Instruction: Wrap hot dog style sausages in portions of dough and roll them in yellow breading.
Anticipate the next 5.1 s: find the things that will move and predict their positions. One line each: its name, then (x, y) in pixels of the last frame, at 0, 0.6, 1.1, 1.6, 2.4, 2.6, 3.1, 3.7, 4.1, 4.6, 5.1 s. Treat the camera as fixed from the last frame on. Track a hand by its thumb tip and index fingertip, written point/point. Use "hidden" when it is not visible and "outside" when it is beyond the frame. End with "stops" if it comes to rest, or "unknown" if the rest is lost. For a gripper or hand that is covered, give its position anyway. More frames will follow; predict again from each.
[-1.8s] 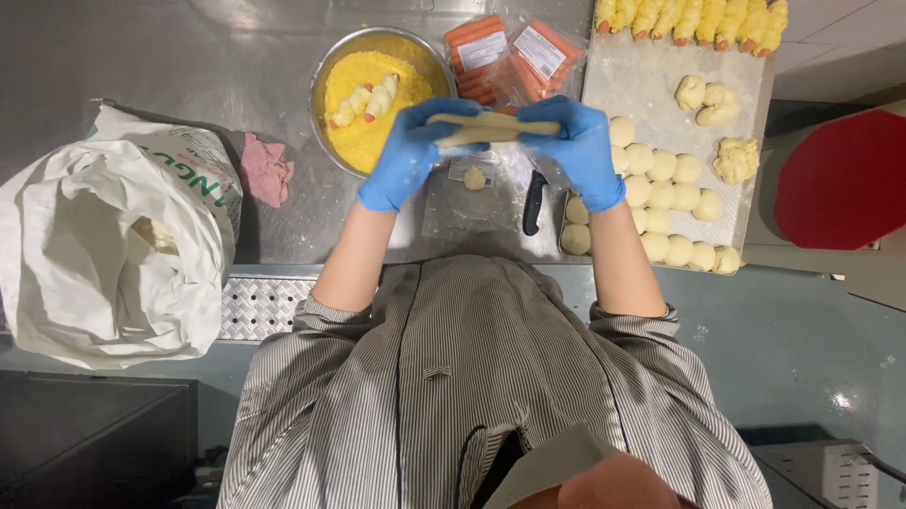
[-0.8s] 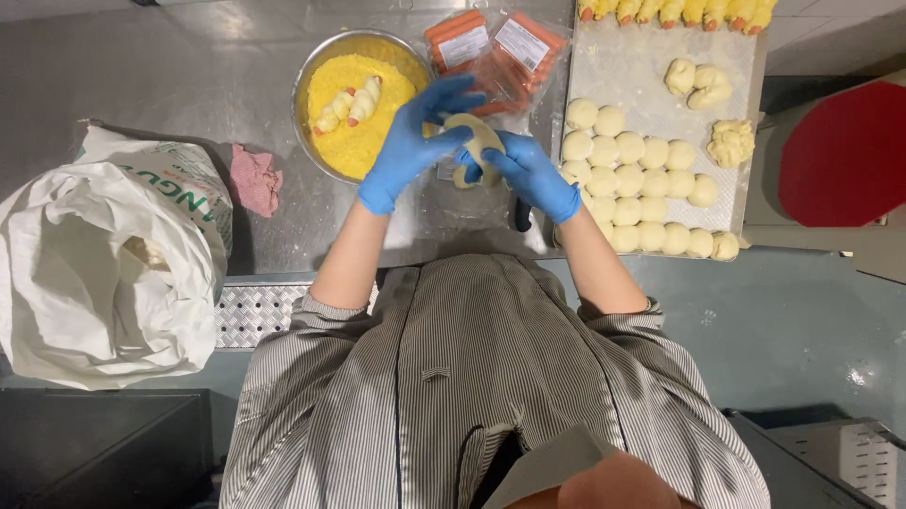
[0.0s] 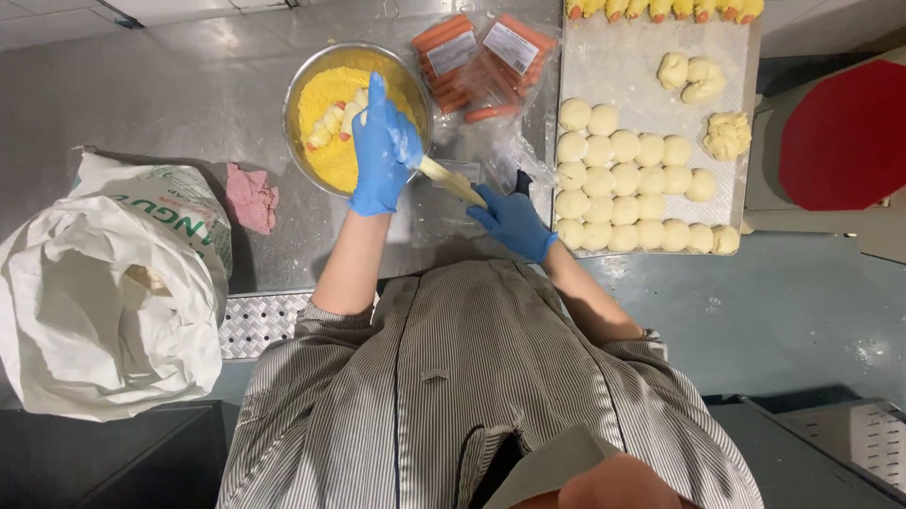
pale dough portion: (449, 180) (560, 172) (575, 157) (540, 134) (534, 160) (523, 135) (522, 199) (504, 183) (478, 129) (519, 215) (491, 116)
hot dog sausage: (490, 112) (516, 114) (523, 107) (543, 116) (523, 154) (517, 135) (519, 199) (505, 175) (470, 127) (520, 219) (496, 110)
left hand: (376, 83)/(380, 125) (511, 97)/(506, 114) (514, 122)/(505, 122) (532, 137)/(523, 106) (525, 166)/(527, 145) (512, 148)/(514, 142) (504, 176)/(519, 188) (477, 172)/(488, 190) (463, 158)/(456, 157) (497, 223)/(509, 214) (474, 136)/(462, 133)
right hand: (468, 214)/(469, 196) (545, 187)/(541, 184) (565, 168)/(578, 148) (546, 136)/(545, 130) (546, 163)/(539, 121) (544, 158)/(528, 153) (529, 170)/(514, 163) (507, 247)/(493, 247) (505, 179)/(493, 149) (510, 198)/(498, 188) (504, 172)/(496, 163)

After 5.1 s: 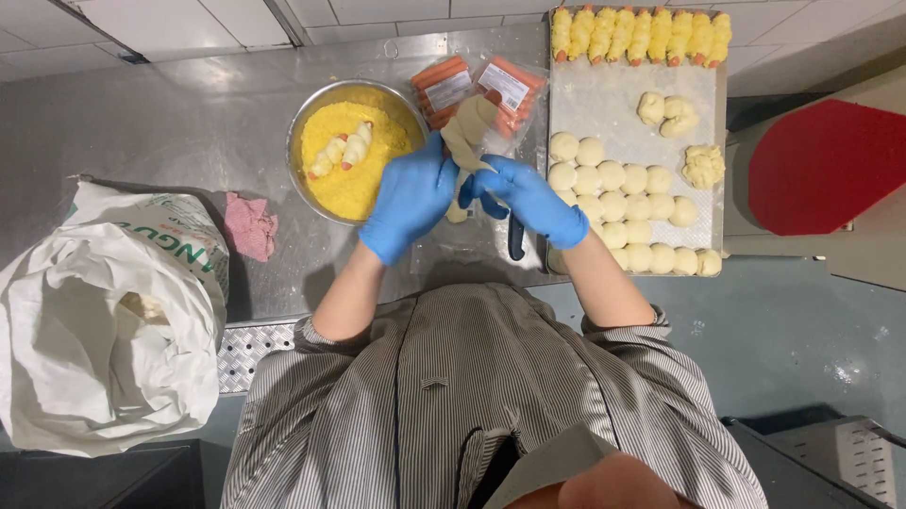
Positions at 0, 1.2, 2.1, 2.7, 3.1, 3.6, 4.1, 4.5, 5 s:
pale dough portion: (466, 134) (471, 212) (449, 166) (460, 167) (463, 161) (467, 150) (465, 155) (474, 171) (442, 167)
hot dog sausage: (469, 127) (484, 223) (468, 164) (469, 157) (472, 148) (477, 138) (473, 140) (483, 155) (490, 167)
left hand: (450, 152)/(439, 150) (470, 212)/(495, 190) (468, 188)/(475, 175) (488, 174)/(479, 129) (485, 164)/(479, 142) (486, 157)/(471, 135) (488, 162)/(477, 144) (498, 176)/(487, 153) (492, 185)/(487, 153)
right hand: (479, 186)/(472, 178) (477, 203)/(471, 190) (487, 190)/(484, 174) (476, 182)/(483, 167) (480, 169)/(486, 162) (475, 171)/(484, 153) (470, 170)/(493, 150) (480, 172)/(492, 172) (481, 171)/(472, 180)

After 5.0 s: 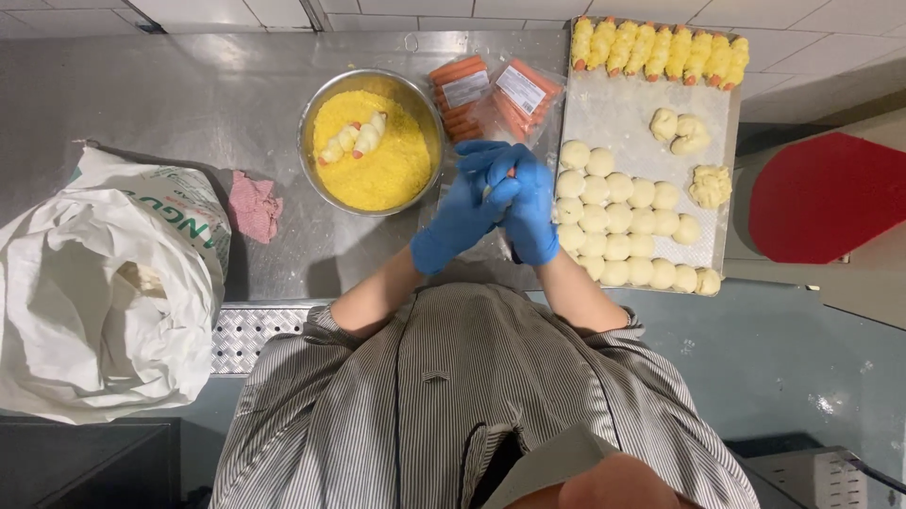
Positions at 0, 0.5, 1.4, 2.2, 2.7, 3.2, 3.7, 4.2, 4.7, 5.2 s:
pale dough portion: (459, 169) (433, 165) (445, 169) stops
hot dog sausage: (510, 173) (439, 159) (447, 171) stops
pale dough portion: (600, 161) (600, 161) (657, 154) (317, 199) (179, 294) (212, 304) (227, 271) (200, 317) (182, 309) (222, 279)
left hand: (508, 190)/(504, 159) (454, 167)/(441, 157) (362, 188)/(347, 170) (217, 272)/(217, 269) (185, 304)/(203, 270) (209, 320)/(214, 282) (277, 266)/(258, 248) (196, 335)/(209, 300) (196, 335)/(209, 296) (242, 267)/(215, 250)
right hand: (502, 175)/(491, 183) (519, 157)/(516, 127) (672, 146)/(670, 151) (345, 173)/(315, 167) (223, 271)/(190, 258) (252, 275)/(229, 266) (249, 262)/(233, 240) (248, 286)/(220, 283) (230, 286)/(209, 279) (256, 260)/(242, 240)

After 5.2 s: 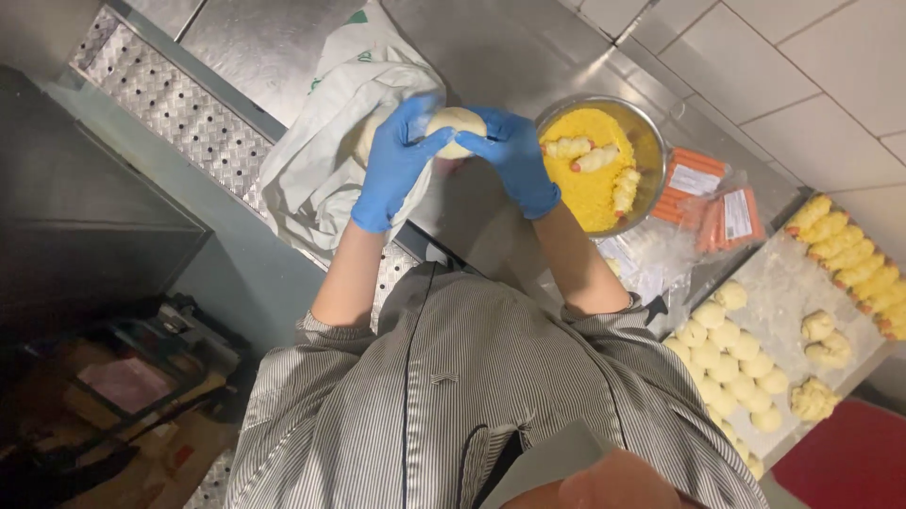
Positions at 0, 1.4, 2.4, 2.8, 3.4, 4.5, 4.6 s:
pale dough portion: (454, 131) (606, 188) (548, 190) (554, 216) (551, 231) (633, 294) (641, 282)
hot dog sausage: hidden hidden hidden hidden hidden (620, 228) (642, 223)
left hand: (448, 136)/(438, 106) (584, 191)/(604, 168) (570, 104)/(569, 139) (572, 108)/(557, 145) (592, 121)/(570, 150) (607, 228)/(620, 224) (629, 229)/(647, 215)
right hand: (467, 139)/(464, 116) (607, 214)/(639, 185) (532, 217)/(536, 212) (540, 235)/(546, 232) (538, 264)/(543, 267) (624, 291)/(644, 284) (633, 280)/(646, 276)

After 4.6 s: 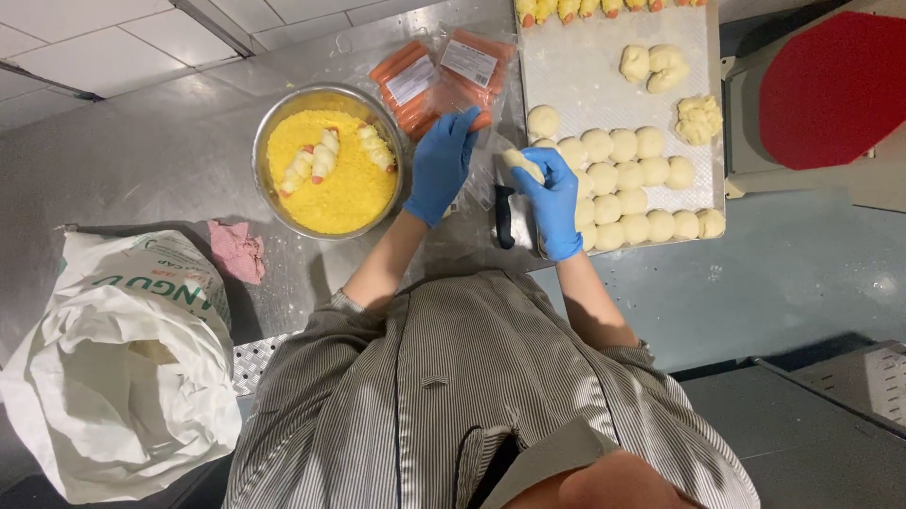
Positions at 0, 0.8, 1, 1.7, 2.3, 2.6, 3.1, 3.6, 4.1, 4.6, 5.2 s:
pale dough portion: (522, 165) (467, 158) (466, 161) (478, 236) (446, 218) (415, 162) (419, 178) (389, 137) (432, 152) (429, 171) (412, 208)
hot dog sausage: (477, 122) (453, 161) (449, 167) (471, 244) (445, 209) (405, 155) (418, 180) (387, 136) (431, 149) (427, 190) (420, 197)
left hand: (475, 136)/(473, 112) (457, 165)/(450, 141) (454, 172)/(452, 155) (457, 245)/(466, 230) (419, 233)/(438, 232) (422, 184)/(411, 194) (396, 197)/(407, 215) (404, 171)/(402, 162) (410, 196)/(429, 199) (433, 198)/(426, 217) (426, 232)/(438, 218)
right hand: (516, 172)/(521, 156) (482, 176)/(483, 161) (485, 170)/(481, 158) (470, 179)/(465, 184) (471, 288)/(459, 293) (437, 190)/(417, 160) (437, 265)/(426, 272) (422, 199)/(421, 180) (451, 210)/(457, 232) (427, 175)/(419, 160) (443, 191)/(445, 183)

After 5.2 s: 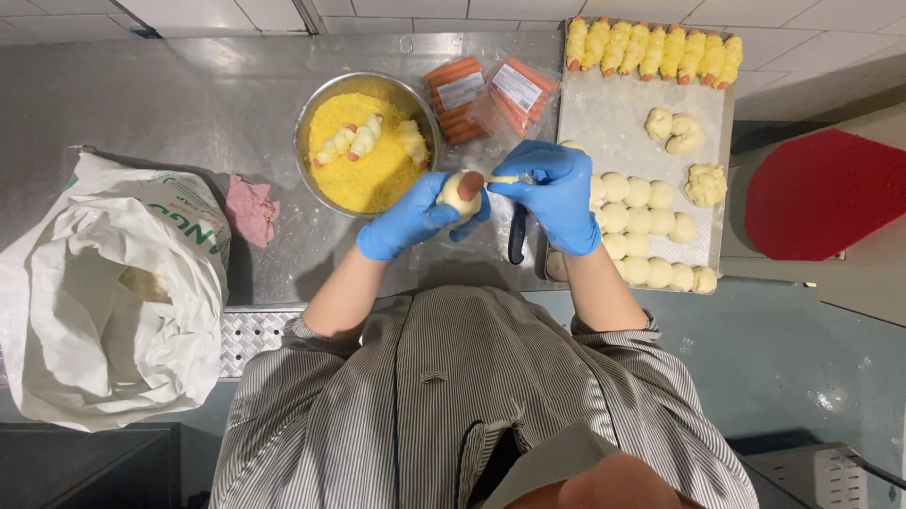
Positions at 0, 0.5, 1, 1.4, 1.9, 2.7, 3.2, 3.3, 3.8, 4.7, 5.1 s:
pale dough portion: (459, 195) (450, 180) (462, 178) (464, 174) (472, 178) (462, 202) (437, 182) (433, 178) (417, 165) (372, 199) (372, 199)
hot dog sausage: (469, 187) (464, 174) (469, 170) (473, 162) (480, 166) (469, 187) (482, 184) (483, 182) (407, 165) (381, 179) hidden
pale dough portion: (572, 148) (572, 148) (572, 148) (572, 148) (572, 148) (572, 148) (572, 148) (572, 148) (572, 148) (518, 100) (373, 214)
left hand: (465, 220)/(477, 212) (480, 190)/(472, 192) (496, 186)/(495, 170) (493, 175)/(482, 154) (487, 180)/(485, 163) (469, 165)/(480, 175) (490, 192)/(486, 170) (481, 191)/(484, 183) (423, 170)/(401, 156) (167, 316)/(173, 308) (241, 287)/(230, 276)
right hand: (493, 185)/(497, 178) (484, 196)/(483, 180) (479, 198)/(483, 175) (480, 189)/(485, 177) (481, 198)/(481, 184) (479, 173)/(449, 161) (480, 171)/(473, 189) (496, 167)/(463, 185) (565, 153)/(567, 134) (539, 103)/(514, 86) (389, 201)/(358, 197)

